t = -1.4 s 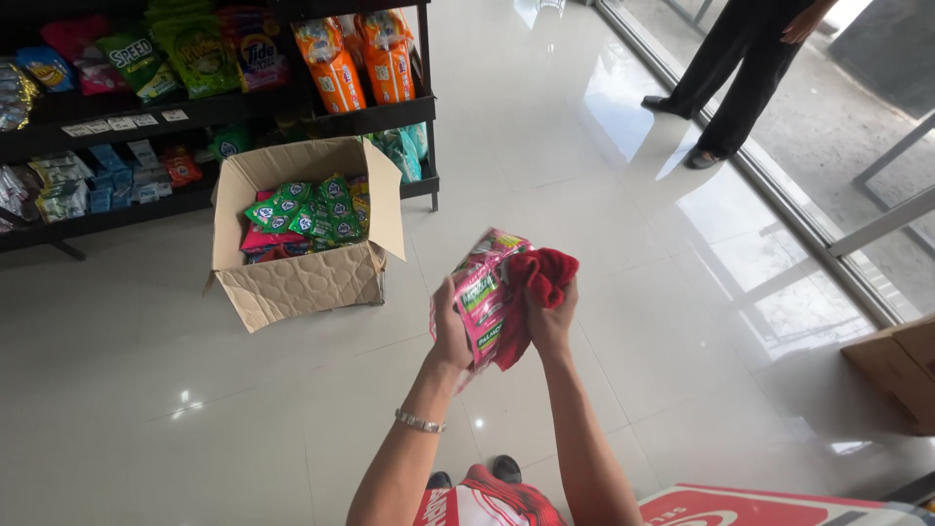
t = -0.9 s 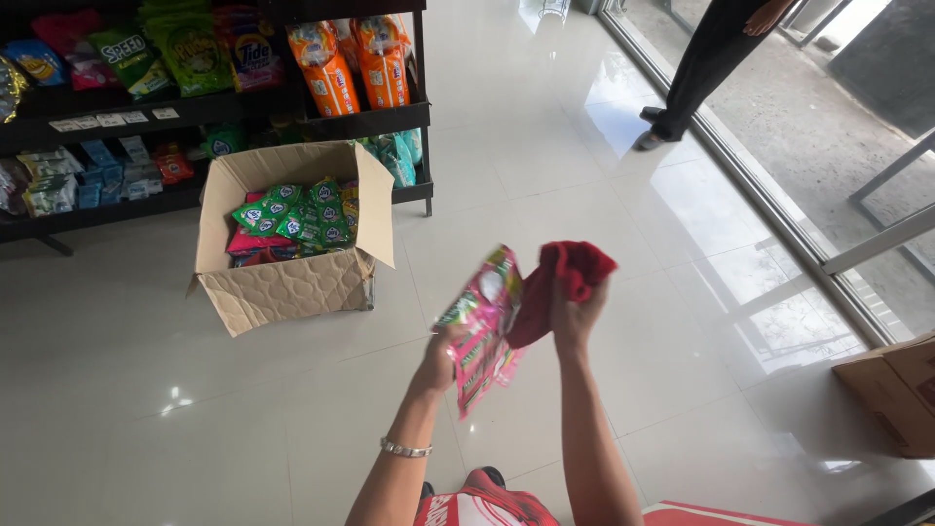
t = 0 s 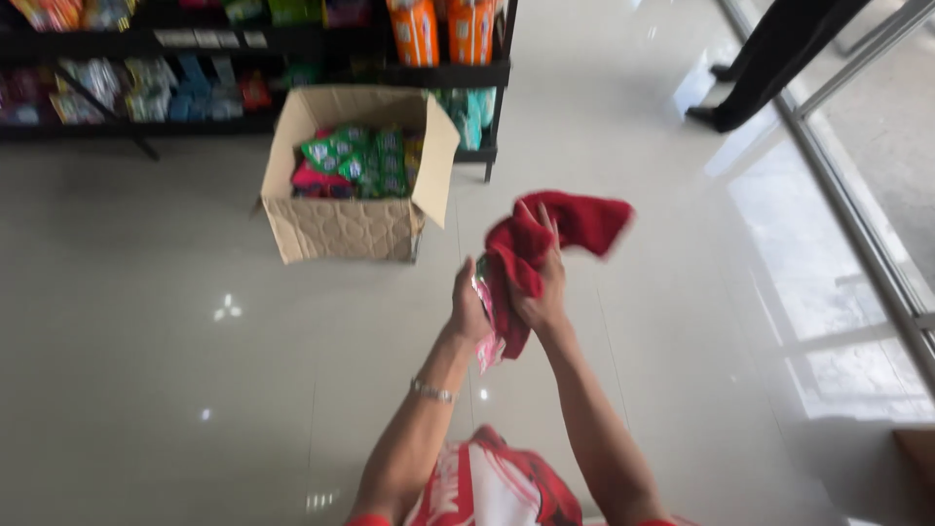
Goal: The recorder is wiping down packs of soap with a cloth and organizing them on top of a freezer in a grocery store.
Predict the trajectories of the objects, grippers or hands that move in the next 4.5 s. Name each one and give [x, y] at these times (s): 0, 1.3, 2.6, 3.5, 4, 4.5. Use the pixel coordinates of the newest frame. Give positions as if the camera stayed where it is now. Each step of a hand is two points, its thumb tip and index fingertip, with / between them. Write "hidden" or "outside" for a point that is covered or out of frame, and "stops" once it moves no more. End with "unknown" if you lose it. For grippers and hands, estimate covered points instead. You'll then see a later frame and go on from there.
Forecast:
pink Palmolive sachet strip: [485, 310] [549, 277] [541, 290] [502, 303] [538, 299] [460, 238]
red cloth: [548, 241] [520, 283] [481, 288] [574, 254] [489, 300] [489, 274]
left hand: [464, 258]/[511, 251] [486, 268]/[512, 251] [435, 268]/[479, 258] [486, 308]/[502, 283] [447, 277]/[493, 265] [440, 253]/[483, 244]
right hand: [501, 272]/[514, 237] [506, 293]/[503, 265] [473, 308]/[483, 259] [545, 259]/[565, 242] [470, 339]/[485, 286] [463, 306]/[467, 277]

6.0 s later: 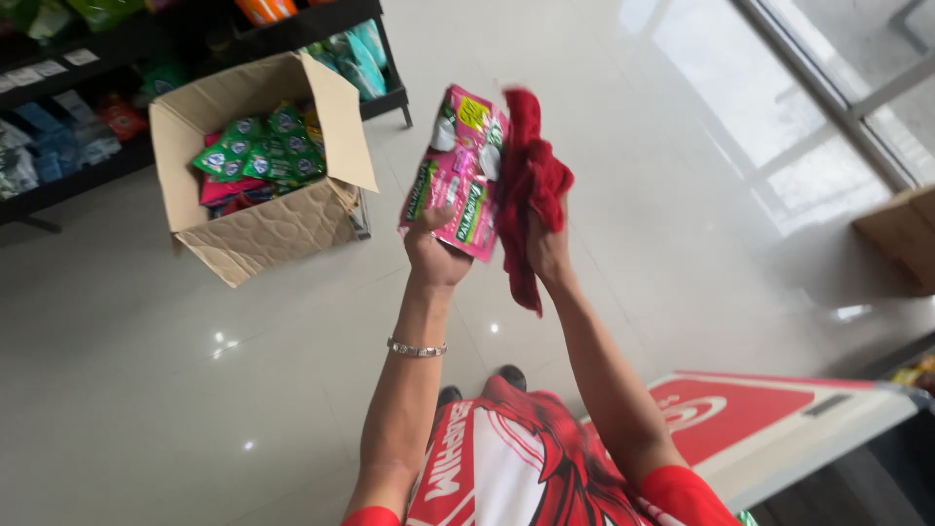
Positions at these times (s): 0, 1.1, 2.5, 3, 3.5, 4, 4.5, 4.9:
pink Palmolive sachet strip: [457, 172] [438, 268] [485, 198] [474, 228] [371, 333] [361, 477] [363, 500] [390, 516]
red cloth: [532, 187] [457, 218] [537, 227] [410, 290] [205, 429] outside outside outside
left hand: [445, 212]/[458, 156] [420, 276]/[446, 217] [452, 183]/[507, 186] [437, 221]/[483, 235] [377, 332]/[406, 334] [330, 474]/[380, 481] [345, 443]/[379, 481] [334, 439]/[342, 491]
right hand: [530, 197]/[528, 180] [454, 248]/[445, 232] [503, 237]/[509, 222] [448, 281]/[469, 261] [393, 350]/[413, 335] [346, 501]/[394, 496] outside outside

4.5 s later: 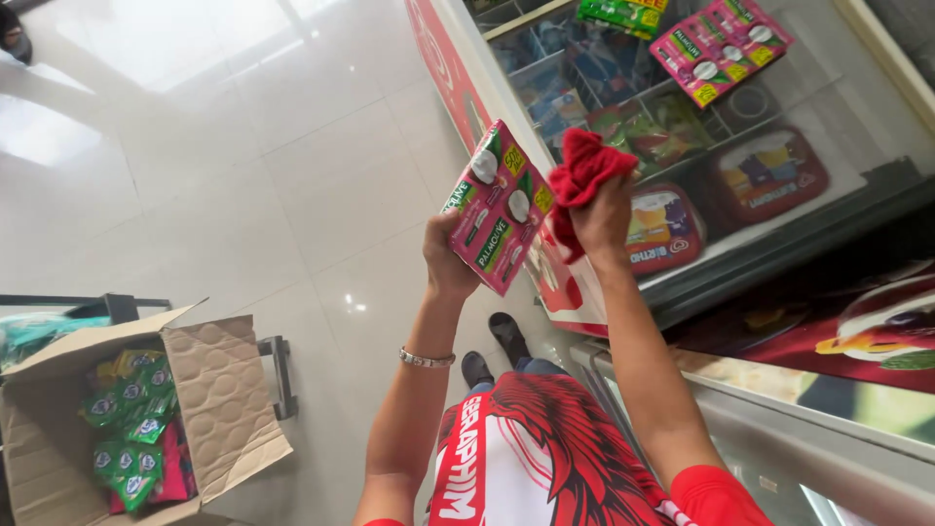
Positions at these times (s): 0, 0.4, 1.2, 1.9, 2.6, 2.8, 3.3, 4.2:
pink Palmolive sachet strip: [497, 205] [514, 194] [403, 214] [328, 252] [368, 214] [411, 240] [380, 197] [329, 174]
red cloth: [584, 175] [656, 192] [720, 367] stops
left hand: [451, 211]/[486, 196] [436, 182]/[475, 179] [442, 277]/[432, 264] [353, 256]/[356, 233] [286, 216]/[324, 210] [382, 244]/[362, 224] [328, 218]/[302, 197] [270, 193]/[235, 180]
right hand: [561, 186]/[597, 154] [555, 198]/[583, 153] [410, 178]/[397, 174] [386, 301]/[349, 256] [399, 198]/[387, 185] [416, 162]/[416, 164] [419, 131]/[418, 114] [357, 109]/[344, 74]

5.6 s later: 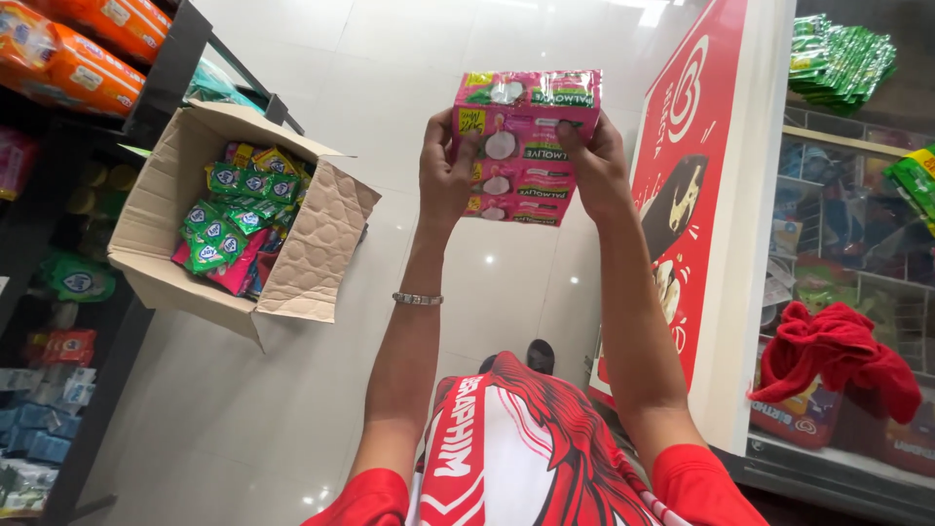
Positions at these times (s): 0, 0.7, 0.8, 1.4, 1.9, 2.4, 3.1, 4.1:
pink Palmolive sachet strip: [523, 146] [498, 131] [517, 119] [558, 81] [642, 54] [855, 170] outside [820, 125]
pink Palmolive sachet pack: [934, 283] [934, 283] [934, 283] [934, 283] [934, 283] [934, 283] outside [775, 168]
left hand: [477, 132]/[468, 114] [449, 122]/[436, 105] [460, 101]/[435, 84] [528, 88]/[502, 87] [575, 21]/[596, 40] [871, 135]/[887, 118] outside [821, 112]/[809, 109]
right hand: [563, 124]/[559, 112] [546, 136]/[577, 104] [547, 139]/[561, 109] [600, 94]/[608, 80] [679, 46]/[677, 16] outside outside [848, 119]/[885, 117]

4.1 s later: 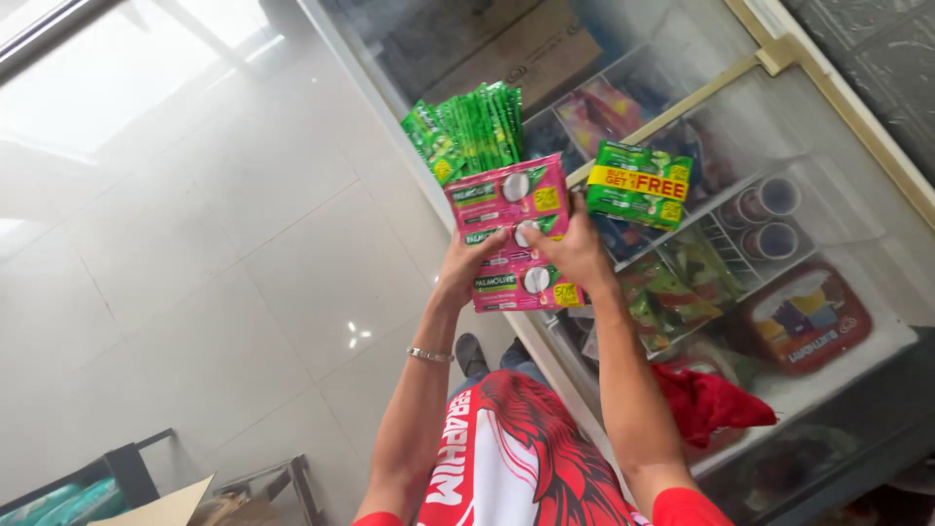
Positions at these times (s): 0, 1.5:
pink Palmolive sachet strip: [514, 234] [413, 287]
pink Palmolive sachet pack: [517, 238] [418, 264]
green sachet pack with yellow FREE band: [640, 184] [474, 260]
left hand: [505, 231]/[499, 211] [417, 284]/[384, 272]
right hand: [530, 228]/[558, 194] [459, 319]/[447, 240]

